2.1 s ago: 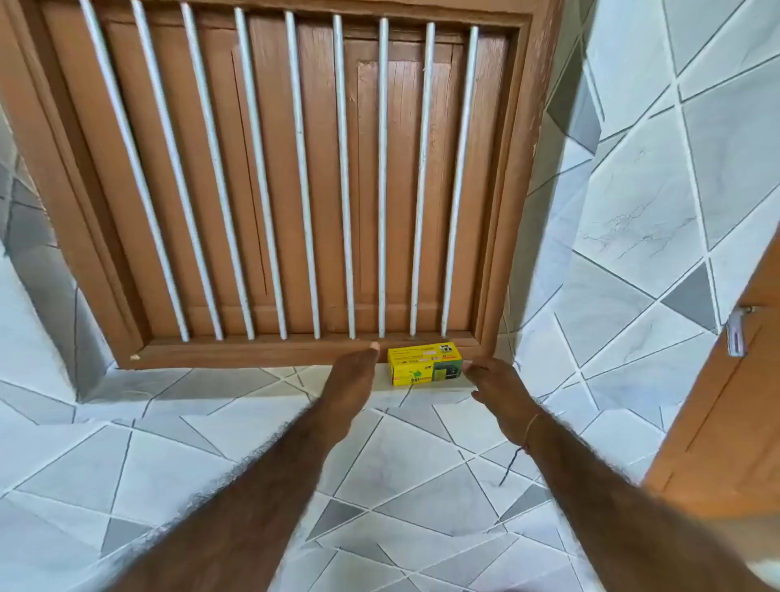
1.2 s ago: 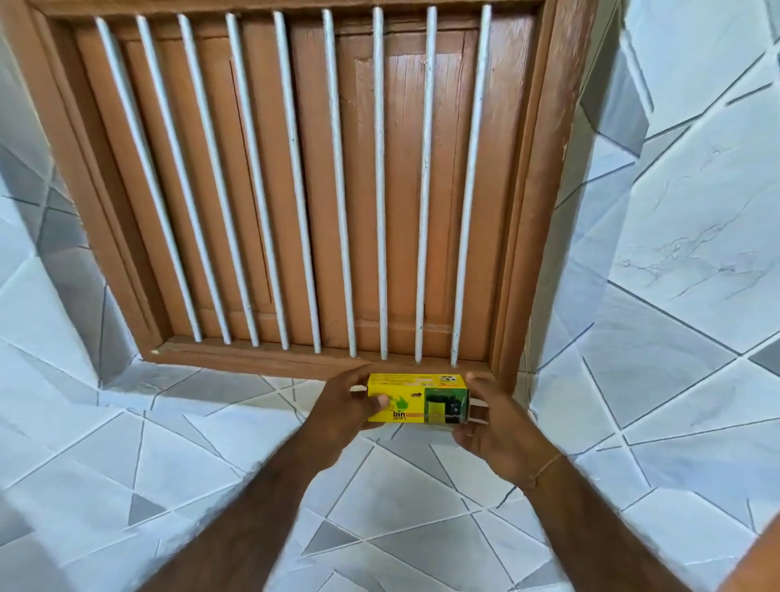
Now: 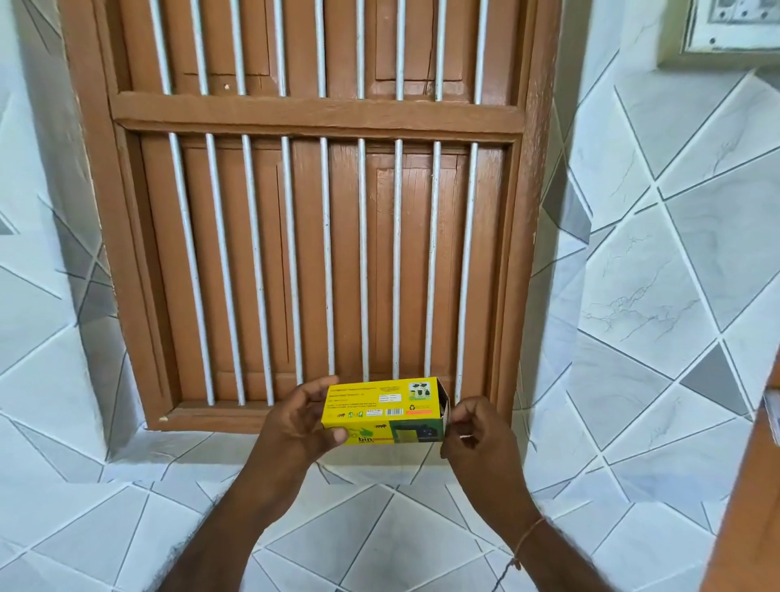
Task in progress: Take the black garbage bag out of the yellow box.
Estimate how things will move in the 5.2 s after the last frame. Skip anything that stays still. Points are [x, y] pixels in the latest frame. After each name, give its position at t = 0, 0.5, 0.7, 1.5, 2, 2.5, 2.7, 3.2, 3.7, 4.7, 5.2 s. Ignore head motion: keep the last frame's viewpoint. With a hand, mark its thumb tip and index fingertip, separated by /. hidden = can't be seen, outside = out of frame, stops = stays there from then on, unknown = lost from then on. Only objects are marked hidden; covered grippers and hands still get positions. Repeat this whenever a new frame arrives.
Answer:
yellow garbage bag box: [384, 410] [379, 404] [375, 394] [397, 384] [364, 405] [382, 427] [382, 426] [372, 412] stops
black garbage bag roll: hidden hidden hidden [429, 453] [468, 432] [474, 442] [467, 440] [411, 439] [399, 446] [438, 453] [466, 443]
single black garbage bag: hidden hidden hidden hidden hidden hidden hidden hidden hidden [397, 453] [390, 436]
left hand: [355, 447]/[343, 388] [350, 432]/[337, 380] [342, 425]/[334, 376] [370, 380]/[397, 338] [323, 434]/[331, 392] [347, 459]/[355, 422] [346, 450]/[346, 409] [416, 439]/[419, 435] [398, 432]/[409, 424] [384, 428]/[388, 419] [338, 411]/[341, 408]
right hand: [449, 432]/[447, 425] [444, 422]/[423, 393] [450, 393]/[435, 415] [426, 437]/[414, 436] [480, 435]/[481, 430] [479, 449]/[476, 435] [468, 448]/[462, 432] [418, 455]/[415, 434] [408, 452]/[402, 455] [412, 458]/[404, 433] [443, 430]/[434, 413]

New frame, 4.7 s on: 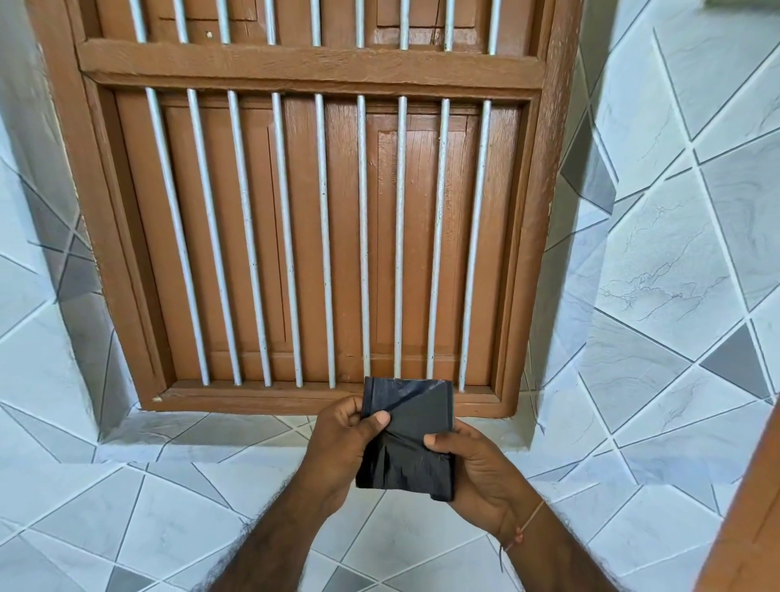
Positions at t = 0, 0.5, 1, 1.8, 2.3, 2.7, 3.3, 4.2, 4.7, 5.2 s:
black garbage bag roll: [444, 439] [473, 429] [499, 427] [453, 421] [466, 430] [501, 433] [505, 412] [477, 427] [481, 441] [465, 437]
single black garbage bag: [400, 439] [393, 421] [382, 419] [423, 458] [487, 510] [442, 488] [352, 443] [392, 484] [449, 494] [421, 499]
left hand: [386, 413]/[390, 403] [337, 394]/[340, 391] [285, 393]/[288, 392] [428, 403]/[417, 366] [441, 436]/[450, 401] [400, 411]/[391, 413] [335, 398]/[326, 402] [402, 398]/[403, 368] [442, 396]/[438, 406] [421, 387]/[419, 403]
right hand: [415, 446]/[407, 417] [450, 415]/[439, 397] [473, 411]/[457, 394] [423, 416]/[416, 406] [442, 434]/[425, 417] [459, 433]/[441, 407] [470, 409]/[454, 389] [452, 392]/[433, 407] [453, 387]/[434, 396] [441, 385]/[423, 400]

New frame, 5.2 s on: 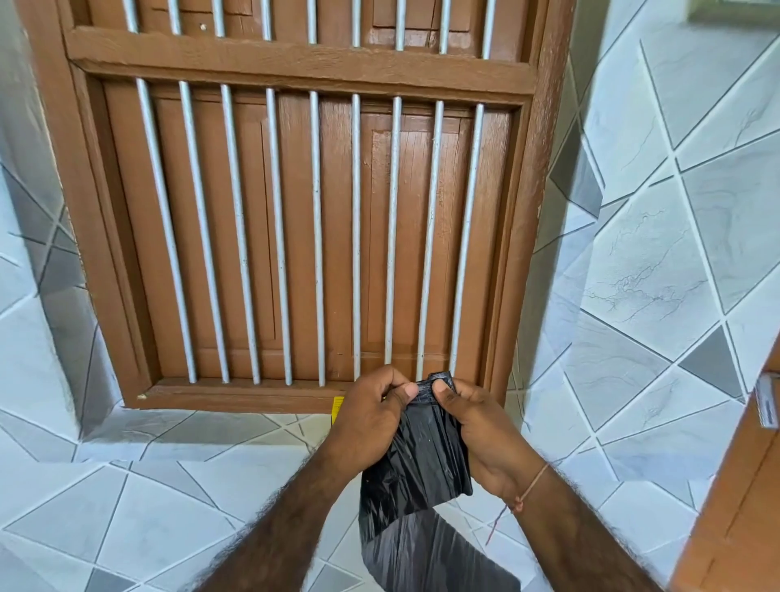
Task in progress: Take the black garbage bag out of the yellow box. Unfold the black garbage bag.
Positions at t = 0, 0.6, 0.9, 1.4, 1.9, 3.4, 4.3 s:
yellow garbage bag box: [338, 408] [338, 408] [338, 408] [338, 408] [338, 408] [382, 404] [386, 391]
black garbage bag roll: [456, 433] [413, 439] [381, 453] [457, 433] [445, 419] [427, 400] hidden
single black garbage bag: [412, 494] [363, 502] [329, 516] [272, 518] [302, 555] [355, 506] [345, 505]
left hand: [413, 384]/[410, 400] [374, 386]/[373, 402] [349, 400]/[345, 417] [248, 395]/[252, 411] [329, 436]/[322, 410] [382, 436]/[377, 388] [389, 424]/[382, 371]
right hand: [433, 382]/[415, 397] [395, 384]/[376, 395] [367, 398]/[348, 407] [467, 380]/[456, 391] [464, 387]/[457, 390] [423, 392]/[438, 399] [410, 387]/[425, 376]

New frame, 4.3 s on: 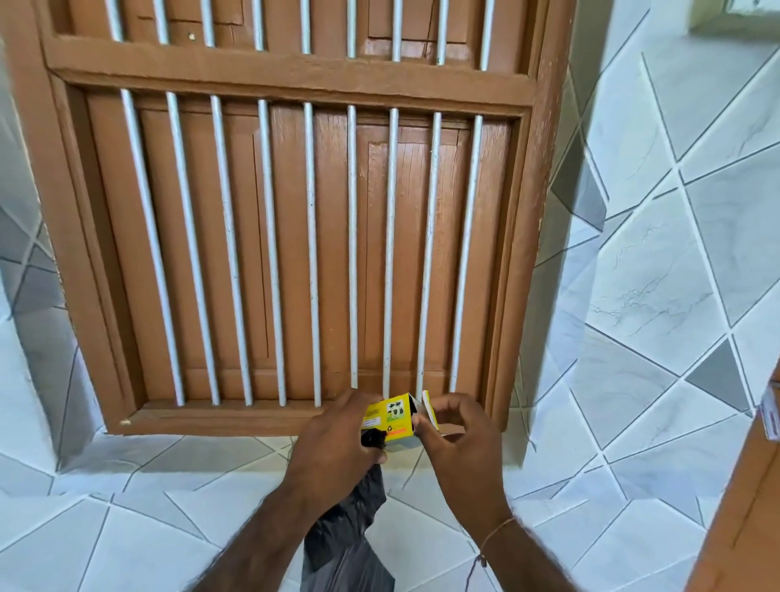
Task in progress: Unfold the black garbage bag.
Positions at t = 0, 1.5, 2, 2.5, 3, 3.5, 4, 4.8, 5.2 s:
yellow garbage bag box: [389, 419] [407, 441] stops
single black garbage bag: [346, 543] [347, 540] [306, 505] [352, 505] outside hidden hidden hidden hidden
left hand: [391, 452]/[383, 394] [302, 414]/[304, 417] [278, 390]/[283, 390] [274, 323]/[279, 321] outside unknown
right hand: [414, 412]/[430, 400] [437, 428]/[439, 433] outside/[281, 530] outside outside unknown

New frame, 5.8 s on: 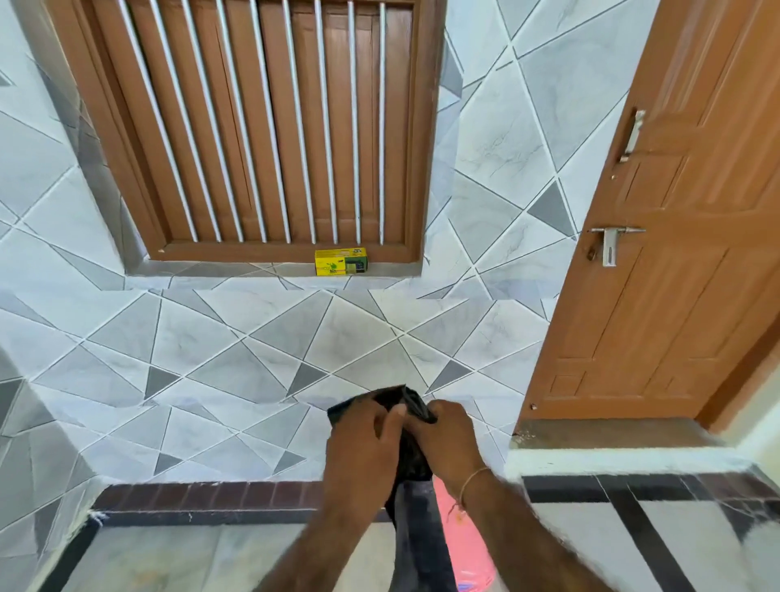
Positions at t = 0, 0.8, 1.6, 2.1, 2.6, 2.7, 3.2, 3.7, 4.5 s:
single black garbage bag: [412, 476] [403, 427] [409, 433] [406, 407] [395, 383] [416, 391] [410, 399] [413, 404] [422, 405]
left hand: [399, 401]/[396, 426] [396, 391]/[405, 379] [389, 378]/[401, 369] [347, 393]/[345, 382] [336, 366]/[343, 365] [371, 362]/[365, 373] [337, 367]/[342, 364] [332, 389]/[342, 386] [374, 357]/[382, 355]
right hand: [398, 412]/[425, 435] [438, 386]/[430, 397] [410, 408]/[413, 393] [460, 384]/[451, 365] [451, 391]/[451, 391] [448, 381]/[471, 378] [454, 365]/[477, 383] [471, 374]/[509, 375] [468, 362]/[461, 321]

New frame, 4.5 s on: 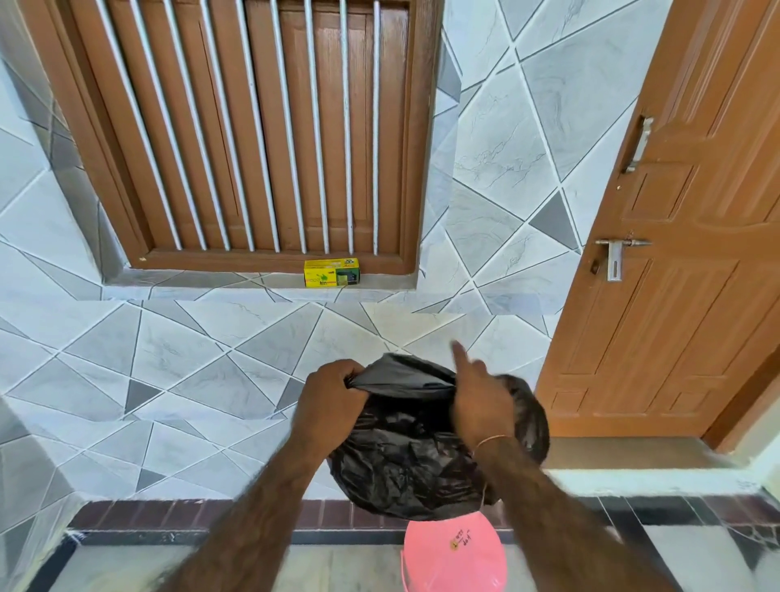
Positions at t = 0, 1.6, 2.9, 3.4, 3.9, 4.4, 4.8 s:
single black garbage bag: [412, 439] [373, 403] [404, 425] [386, 413] [413, 417] [417, 502] [437, 452]
left hand: [359, 385]/[368, 384] [283, 349]/[289, 359] [310, 370]/[317, 367] [315, 397]/[307, 354] [327, 407]/[322, 369] [323, 468]/[323, 447] [362, 447]/[344, 425]
right hand: [464, 390]/[457, 344] [429, 425]/[436, 435] [490, 428]/[476, 376] [497, 396]/[496, 399] [502, 401]/[504, 380] [520, 484]/[519, 473] [531, 456]/[529, 453]

